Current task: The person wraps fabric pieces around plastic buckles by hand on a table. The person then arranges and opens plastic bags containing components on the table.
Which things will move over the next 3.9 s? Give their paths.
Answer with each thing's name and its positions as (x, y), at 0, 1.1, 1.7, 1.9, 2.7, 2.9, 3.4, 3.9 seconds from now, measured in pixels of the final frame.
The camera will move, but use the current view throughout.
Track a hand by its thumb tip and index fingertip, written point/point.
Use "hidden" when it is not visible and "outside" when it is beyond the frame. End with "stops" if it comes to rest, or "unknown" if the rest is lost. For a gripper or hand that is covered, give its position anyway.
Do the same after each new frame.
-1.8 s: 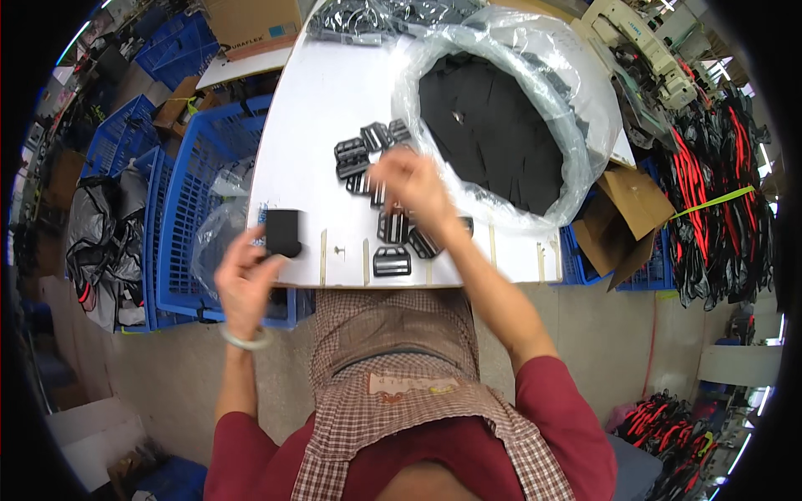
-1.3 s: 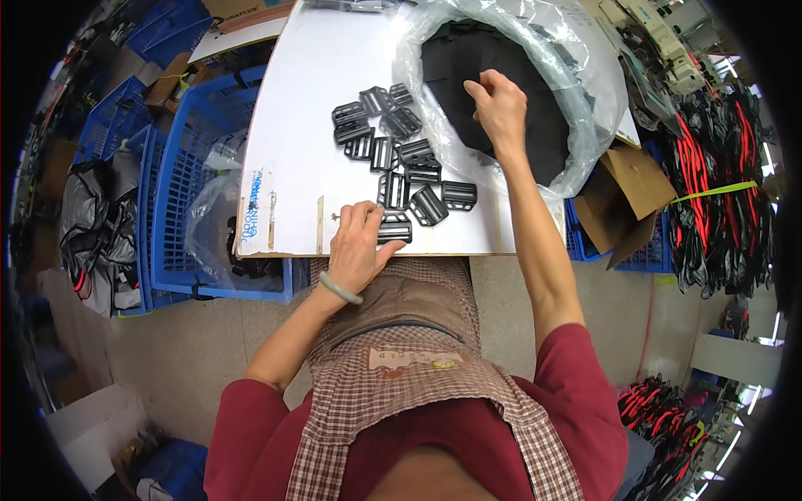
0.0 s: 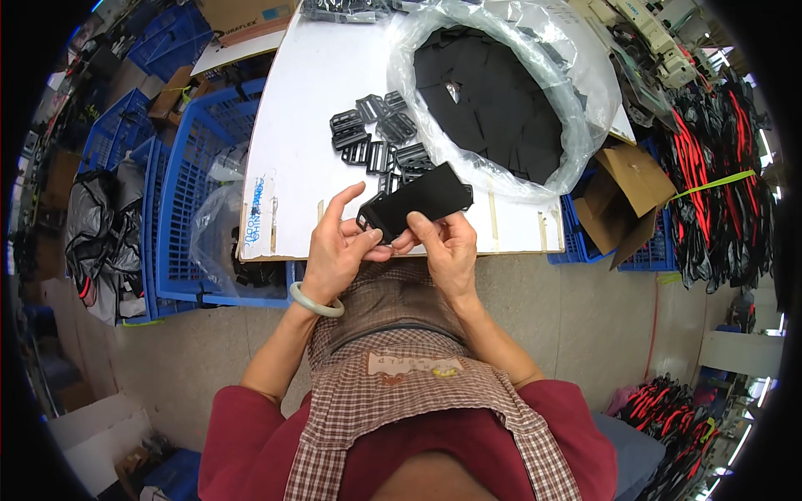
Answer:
black plastic buckle: (372, 219) (404, 209) (280, 232) (220, 259) hidden hidden hidden hidden
black plastic buckle: (388, 184) (388, 184) (388, 184) (388, 184) (373, 188) (359, 214) (348, 209) (369, 198)
black fabric piece: (420, 200) (400, 213) (278, 214) (224, 244) hidden hidden hidden hidden
black fabric piece: hidden hidden hidden hidden (445, 174) (397, 164) (381, 186) (387, 187)
left hand: (376, 233)/(369, 200) (397, 238)/(392, 201) (281, 243)/(273, 214) (226, 262)/(206, 239) (386, 199)/(373, 196) (364, 215)/(363, 212) (353, 218)/(351, 202) (369, 211)/(366, 196)
right hand: (415, 219)/(411, 212) (420, 211)/(425, 235) (457, 122)/(464, 118) (453, 132)/(465, 113) (462, 170)/(471, 178) (405, 175)/(404, 165) (389, 198)/(392, 192) (398, 201)/(408, 209)

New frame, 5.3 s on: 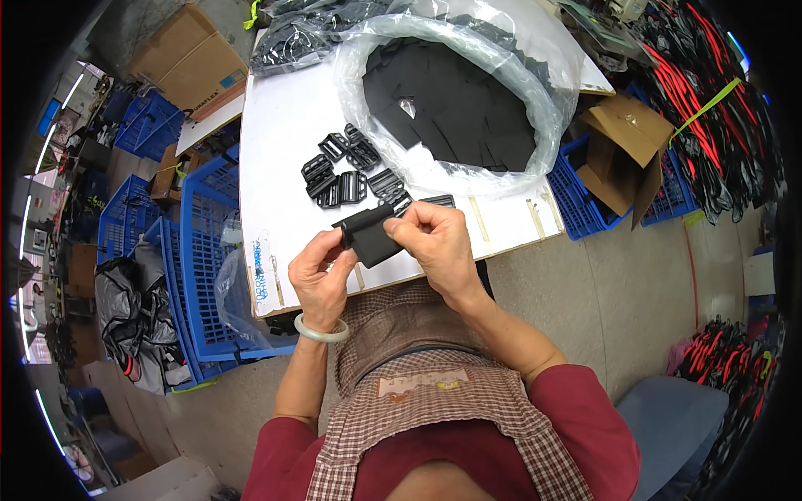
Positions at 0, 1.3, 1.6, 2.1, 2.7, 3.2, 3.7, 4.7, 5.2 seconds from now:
black plastic buckle: (363, 223) (235, 301) hidden hidden hidden hidden hidden hidden hidden
black plastic buckle: (352, 187) (352, 187) (348, 191) (362, 219) (354, 245) (364, 234) (381, 232) (370, 239) (360, 257)
black fabric piece: (372, 237) (237, 284) hidden hidden hidden hidden hidden hidden hidden
black fabric piece: hidden hidden hidden (393, 180) (377, 215) (387, 197) (406, 206) (375, 243) (356, 238)
left hand: (352, 251)/(347, 231) (244, 301)/(226, 288) (360, 211)/(342, 191) (376, 234)/(353, 206) (353, 251)/(350, 244) (371, 231)/(370, 226) (389, 236)/(374, 223) (364, 256)/(359, 238) (368, 258)/(329, 218)
right hand: (388, 225)/(405, 246) (451, 147)/(470, 125) (456, 146)/(468, 133) (404, 176)/(425, 177) (383, 211)/(386, 202) (400, 192)/(405, 191) (412, 210)/(415, 199) (392, 225)/(404, 245) (376, 270)/(397, 249)

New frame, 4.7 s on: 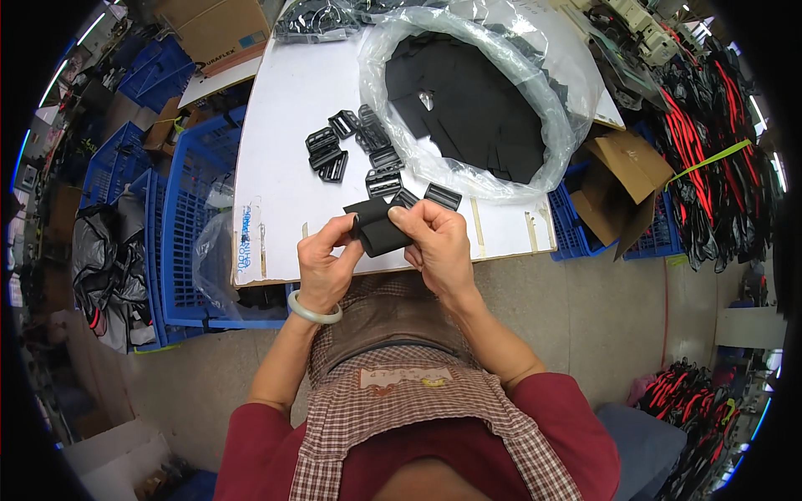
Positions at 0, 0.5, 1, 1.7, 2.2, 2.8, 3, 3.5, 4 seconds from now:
black plastic buckle: (373, 222) (360, 238) (345, 265) hidden hidden hidden hidden hidden hidden
black plastic buckle: (383, 183) (383, 183) (383, 183) (381, 184) (349, 192) (336, 203) (332, 199) (349, 200) (351, 235)
black fabric piece: (377, 227) (359, 218) (350, 246) hidden hidden hidden hidden hidden hidden
black fabric piece: hidden hidden hidden hidden (443, 123) (359, 170) (357, 185) (358, 216) (356, 217)
left hand: (362, 238)/(360, 219) (368, 241)/(335, 193) (346, 270)/(343, 244) (383, 201)/(373, 166) (351, 198)/(348, 196) (346, 210)/(342, 195) (344, 208)/(341, 196) (343, 218)/(338, 201) (370, 243)/(336, 188)
right hand: (399, 212)/(407, 234) (373, 254)/(398, 236) (364, 227)/(369, 228) (467, 144)/(480, 123) (460, 108)/(463, 113) (370, 180)/(382, 183) (368, 197)/(377, 193) (376, 217)/(394, 231) (392, 199)/(399, 215)

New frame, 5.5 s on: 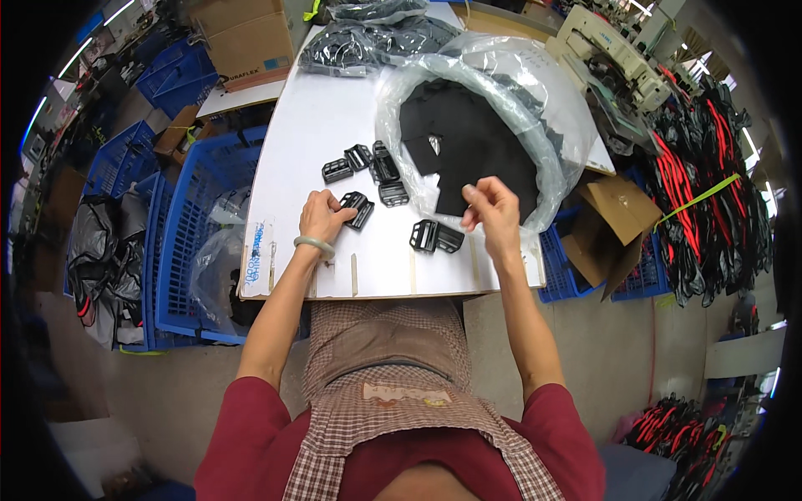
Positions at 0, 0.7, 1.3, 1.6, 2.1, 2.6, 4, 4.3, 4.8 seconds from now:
black plastic buckle: (356, 210) (349, 234) (350, 249) (355, 247) (364, 235) (374, 235) (205, 277) hidden hidden
black plastic buckle: (393, 193) (393, 193) (393, 193) (393, 193) (393, 193) (393, 193) (393, 193) (393, 193) (362, 239)
black plastic buckle: (337, 170) (337, 170) (337, 170) (337, 170) (337, 170) (337, 170) (342, 169) (326, 193) (322, 202)
black plastic buckle: (358, 158) (358, 158) (358, 158) (358, 158) (358, 158) (358, 158) hidden (356, 185) (358, 205)
black plastic buckle: (380, 150) (380, 150) (380, 150) (380, 150) (380, 150) (380, 150) hidden (386, 171) (385, 185)
black plastic buckle: hidden hidden hidden hidden hidden hidden hidden (413, 213) (405, 238)
black fabric piece: (456, 185) (407, 221) (376, 228) (385, 235) (360, 251) (371, 244) (204, 269) hidden hidden
left hand: (352, 212)/(336, 211) (347, 244)/(331, 230) (358, 253)/(355, 233) (362, 256)/(359, 233) (347, 248)/(349, 232) (351, 249)/(355, 232) (201, 277)/(196, 267) (201, 290)/(193, 288) (368, 255)/(351, 243)
right hand: (468, 190)/(473, 199) (401, 236)/(405, 241) (376, 244)/(378, 242) (378, 249)/(377, 248) (374, 256)/(388, 269) (397, 245)/(410, 262) (344, 170)/(347, 148) (344, 212)/(342, 187) (431, 156)/(443, 142)

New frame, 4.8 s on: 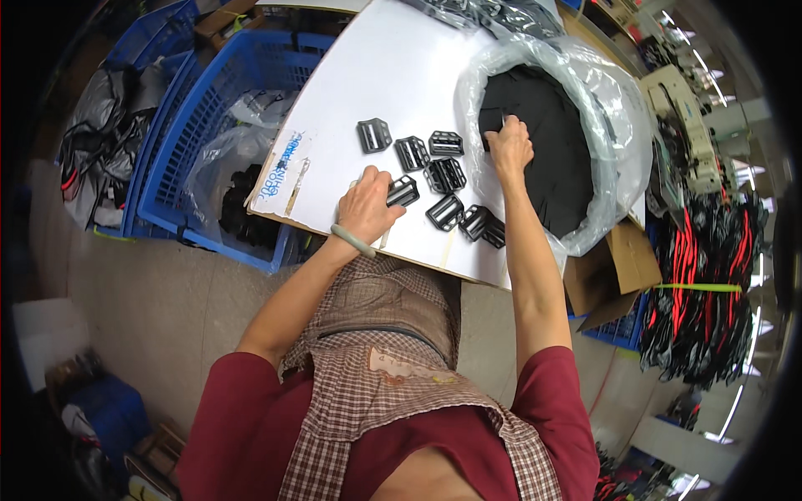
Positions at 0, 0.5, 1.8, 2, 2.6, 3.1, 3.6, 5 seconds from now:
black plastic buckle: (401, 192) (434, 215) (444, 232) (453, 233) (485, 227) (492, 246) (331, 214) hidden
black plastic buckle: (373, 135) (373, 135) (373, 135) (373, 135) (373, 135) (373, 135) (373, 135) (339, 149)
black fabric piece: (493, 128) (476, 192) (466, 224) (461, 231) (435, 230) (452, 227) (298, 179) hidden
left hand: (398, 210)/(384, 191) (415, 218)/(434, 203) (413, 235)/(414, 206) (415, 231)/(415, 208) (417, 222)/(420, 204) (447, 254)/(443, 185) (290, 205)/(288, 182) (336, 151)/(338, 150)
right hand: (492, 132)/(508, 123) (485, 201)/(478, 199) (461, 240)/(465, 225) (463, 246)/(471, 237) (456, 234)/(461, 258) (486, 226)/(488, 216) (534, 208)/(550, 201) (538, 218)/(542, 192)

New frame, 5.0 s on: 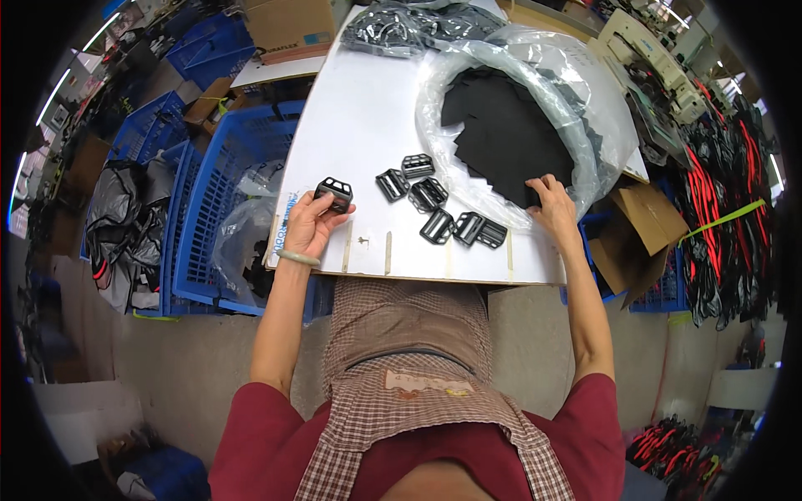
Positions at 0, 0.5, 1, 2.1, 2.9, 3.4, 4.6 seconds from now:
black plastic buckle: (333, 194) (395, 215) (397, 225) (409, 200) (423, 220) (420, 243) hidden
black plastic buckle: (392, 185) (392, 185) (392, 185) (392, 185) (392, 185) (392, 185) (345, 195)
black fabric piece: hidden (437, 170) (417, 185) (406, 216) (425, 221) (421, 232) hidden
left hand: (331, 196)/(333, 195) (418, 224)/(409, 207) (417, 240)/(408, 220) (398, 219)/(396, 206) (402, 233)/(406, 216) (415, 260)/(401, 206) (348, 207)/(337, 186)
right hand: (538, 210)/(534, 184) (456, 177)/(465, 175) (439, 190)/(443, 192) (430, 221)/(433, 236) (452, 220)/(460, 240) (439, 226)/(446, 220) (502, 146)/(511, 143)

